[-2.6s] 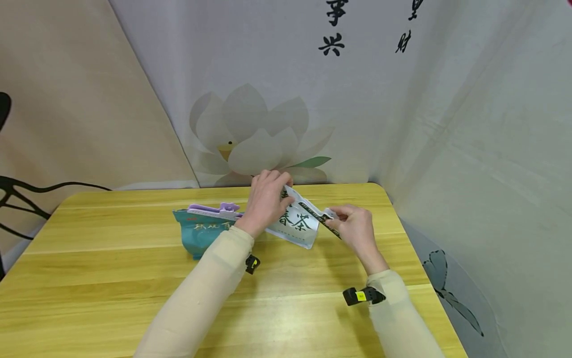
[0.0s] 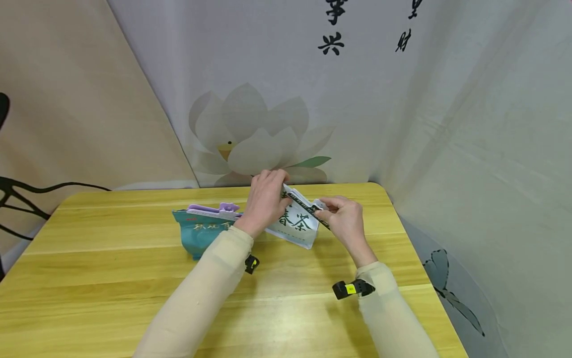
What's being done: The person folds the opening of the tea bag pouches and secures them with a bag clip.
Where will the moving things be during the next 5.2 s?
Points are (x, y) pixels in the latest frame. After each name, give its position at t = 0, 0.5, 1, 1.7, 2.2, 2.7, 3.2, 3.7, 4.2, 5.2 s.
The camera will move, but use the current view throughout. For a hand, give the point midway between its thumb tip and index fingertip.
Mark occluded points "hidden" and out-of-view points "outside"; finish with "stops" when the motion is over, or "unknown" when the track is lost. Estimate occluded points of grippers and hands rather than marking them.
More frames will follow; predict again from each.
white bag clip with black label: (308, 208) (307, 206) (305, 205) (305, 203) (302, 202) (300, 200) (299, 198) stops
right hand: (312, 205) (310, 203) (309, 202) (308, 201) (306, 200) (305, 198) (303, 197) stops

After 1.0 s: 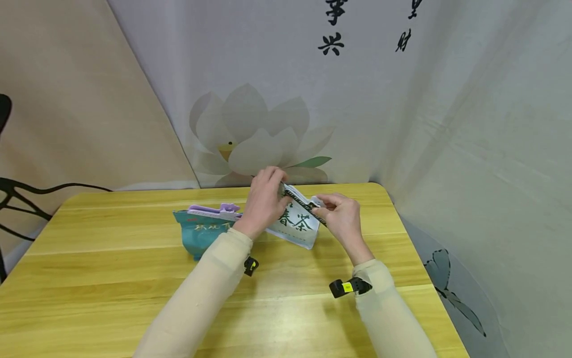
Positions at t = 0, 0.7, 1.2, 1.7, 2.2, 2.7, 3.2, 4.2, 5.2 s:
white bag clip with black label: (306, 205) (305, 203) (303, 202) (300, 200) (299, 198) stops
left hand: (284, 190) (282, 191) (282, 191) (281, 191) (281, 190) (280, 190) (280, 191) (277, 191) (272, 202)
right hand: (309, 202) (309, 201) (306, 200) (305, 198) (304, 197) (302, 196) (300, 195) (301, 196) (304, 200)

